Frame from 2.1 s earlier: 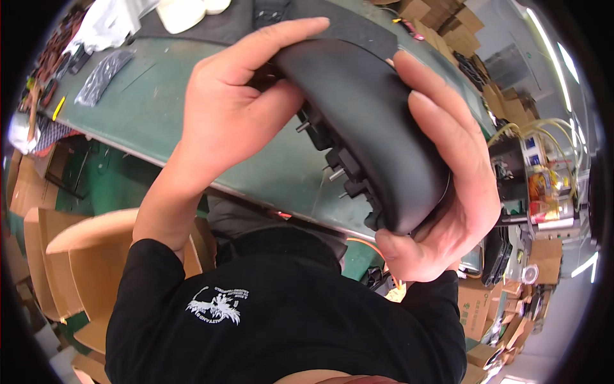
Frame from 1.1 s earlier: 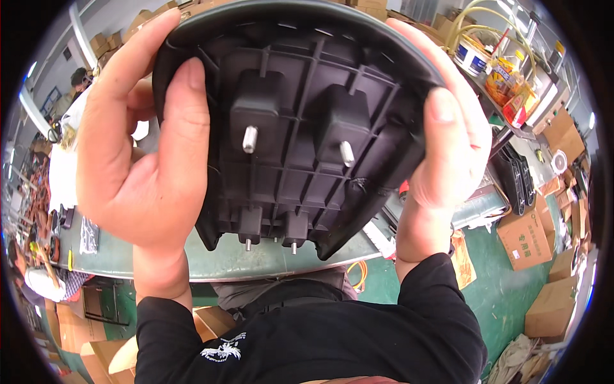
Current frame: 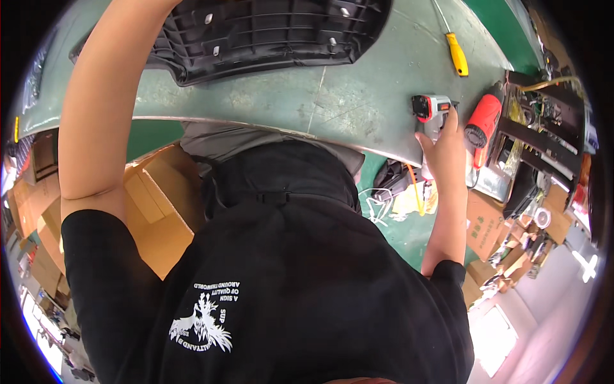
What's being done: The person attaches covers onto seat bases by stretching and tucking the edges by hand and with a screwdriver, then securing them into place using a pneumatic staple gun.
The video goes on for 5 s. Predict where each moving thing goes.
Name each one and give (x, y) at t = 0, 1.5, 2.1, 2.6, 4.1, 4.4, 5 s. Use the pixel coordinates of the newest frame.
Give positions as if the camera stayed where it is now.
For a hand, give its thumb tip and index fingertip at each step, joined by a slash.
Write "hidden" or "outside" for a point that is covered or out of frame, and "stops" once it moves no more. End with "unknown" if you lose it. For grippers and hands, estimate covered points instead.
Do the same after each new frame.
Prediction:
black padded seat with ribbed base: (264, 34) (147, 56) (249, 28) (239, 8) (222, 20) outside (525, 24)
silver and red pneumatic staple gun: (434, 110) (422, 89) (394, 61) (441, 112) stops
left hand: outside outside outside outside (291, 120)/(307, 107) (311, 104)/(336, 99) (229, 84)/(239, 70)
right hand: (421, 137)/(452, 110) (389, 94)/(373, 68) (391, 87)/(403, 97) (443, 127)/(451, 122) (323, 76)/(299, 84) (393, 71)/(369, 51) outside/(498, 15)

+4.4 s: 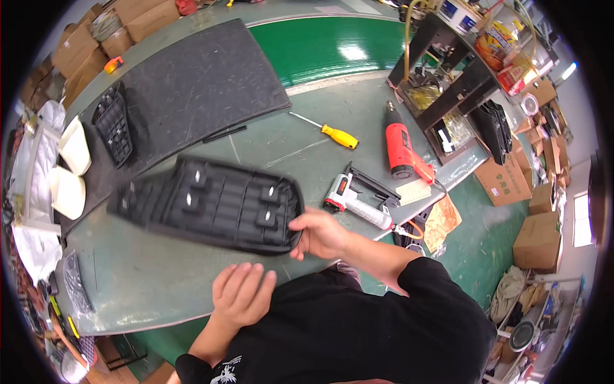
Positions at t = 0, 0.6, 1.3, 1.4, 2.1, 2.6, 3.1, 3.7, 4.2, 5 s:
black padded seat with ribbed base: (213, 204) (350, 25) (357, 46) stops
black padded seat with ribbed base: (113, 125) (113, 125) (113, 125) (113, 125) (117, 143) (171, 223) (160, 235) (165, 248) (203, 247) (223, 258)
silver and red pneumatic staple gun: (360, 199) (360, 199) (360, 199) (360, 199) (360, 199) (360, 199) (360, 199) (360, 199) (360, 199) (336, 193)
left hand: (263, 282)/(269, 275) (230, 281)/(228, 272) (121, 176)/(129, 175) (119, 168)/(128, 171) (130, 194)/(132, 182) (233, 286)/(220, 271) (118, 270)/(137, 232) (125, 312)/(128, 260) (174, 290)/(149, 257) (211, 262)/(200, 209)
right hand: (292, 222)/(275, 220) (309, 47)/(329, 58) (283, 238)/(277, 227) (283, 235)/(277, 225) (277, 239)/(273, 234) (203, 220)/(201, 199) (257, 245)/(238, 202) (307, 249)/(294, 202) (241, 177)/(207, 193) (350, 208)/(351, 189)

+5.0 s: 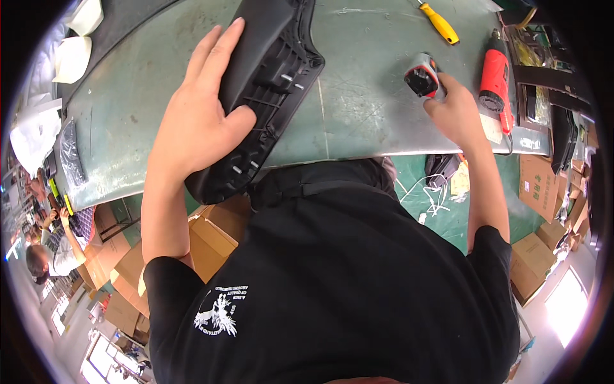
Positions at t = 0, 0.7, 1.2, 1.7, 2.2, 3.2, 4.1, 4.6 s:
black padded seat with ribbed base: (259, 96) (220, 94) (187, 112) (205, 112) (208, 110) (213, 97) (219, 53) (216, 51)
silver and red pneumatic staple gun: (426, 81) (345, 76) (341, 83) (340, 103) (327, 123) (426, 85) (434, 106) (434, 106)
left hand: (235, 103)/(243, 23) (240, 103)/(239, 26) (226, 102)/(199, 23) (229, 95)/(215, 26) (233, 94)/(220, 27) (208, 70)/(200, 37) (162, 46)/(184, 49) (181, 43)/(180, 27)
right hand: (433, 106)/(440, 87) (356, 101)/(363, 100) (351, 106)/(359, 108) (349, 126)/(353, 122) (336, 148)/(341, 143) (427, 104)/(437, 84) (366, 123)/(368, 105) (354, 117)/(356, 100)

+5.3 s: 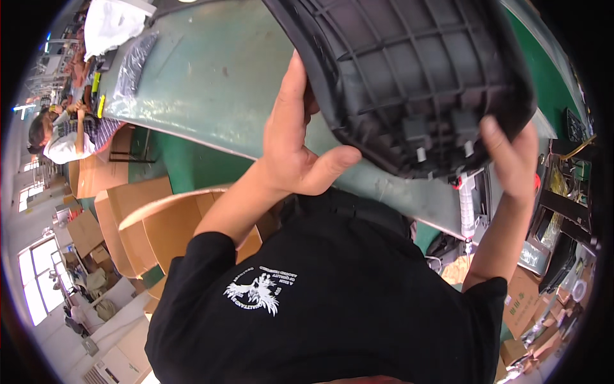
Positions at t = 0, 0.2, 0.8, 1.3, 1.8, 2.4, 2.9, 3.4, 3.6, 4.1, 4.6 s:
black padded seat with ribbed base: (408, 67) (378, 85) (386, 137) (420, 110) (409, 108) (378, 103) (367, 100) (362, 94) (358, 94) (334, 119) (340, 136)
yellow-handled screwdriver: (497, 122) (497, 122) (497, 122) (497, 122) (497, 122) (497, 122) (494, 114) (521, 134) (502, 176) (409, 192) (407, 192)
left hand: (354, 147)/(289, 47) (365, 187)/(291, 100) (355, 156)/(304, 116) (234, 118)/(236, 110) (292, 160)/(274, 154) (326, 158)/(337, 151) (340, 143)/(345, 132) (334, 52)/(320, 34) (353, 51)/(338, 33) (367, 85)/(352, 56) (394, 94)/(369, 35)
right hand: (474, 117)/(473, 85) (491, 83)/(475, 65) (483, 60)/(461, 59) (537, 146)/(514, 102) (526, 136)/(516, 84) (469, 113)/(468, 74) (493, 122)/(493, 105) (518, 156)/(521, 139) (501, 203)/(502, 171) (415, 219)/(414, 185) (410, 215)/(411, 187)

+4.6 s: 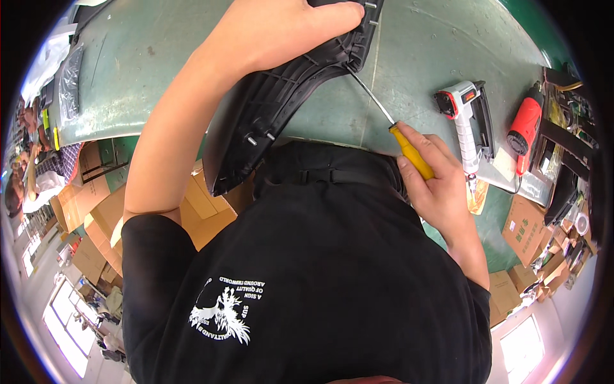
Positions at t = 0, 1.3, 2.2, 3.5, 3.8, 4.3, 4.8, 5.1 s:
black padded seat with ribbed base: (293, 77) (288, 71) (278, 75) (276, 50) (281, 45) (293, 53) (283, 55) (280, 52)
yellow-handled screwdriver: (397, 133) (383, 131) (380, 134) (392, 104) (398, 100) (380, 133) (384, 121) (380, 125)
left hand: (357, 7)/outside outside outside outside outside outside outside outside
right hand: (405, 163)/(402, 127) (387, 162)/(376, 137) (381, 164)/(374, 142) (405, 133)/(389, 112) (400, 132)/(396, 110) (385, 158)/(388, 128) (392, 141)/(390, 118) (393, 132)/(382, 120)

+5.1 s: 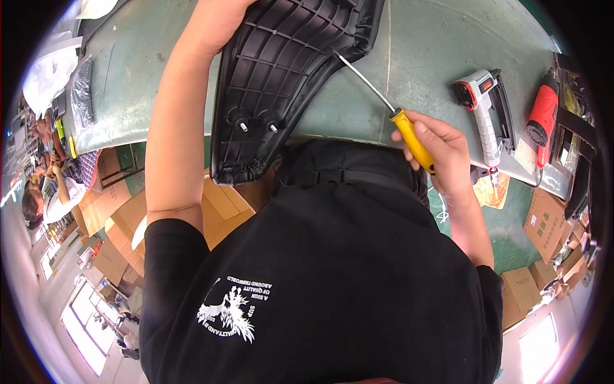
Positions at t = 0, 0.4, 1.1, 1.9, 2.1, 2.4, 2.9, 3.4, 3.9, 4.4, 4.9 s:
black padded seat with ribbed base: (290, 48) (296, 50) (302, 75) (299, 51) (295, 49) (297, 44) (311, 50) (299, 28) (298, 45) (291, 47) (298, 41)
yellow-handled screwdriver: (399, 118) (466, 102) (434, 112) (437, 89) (440, 87) (437, 92) (435, 102) (427, 99) (436, 105) (442, 93) (444, 72)
left hand: outside outside outside outside outside outside outside (321, 7)/outside outside outside outside
right hand: (412, 125)/(401, 113) (478, 123)/(468, 95) (448, 142)/(438, 110) (465, 117)/(439, 85) (474, 124)/(442, 90) (453, 121)/(439, 91) (455, 132)/(438, 96) (449, 127)/(426, 92) (459, 141)/(442, 105) (468, 126)/(443, 87) (478, 96)/(445, 70)

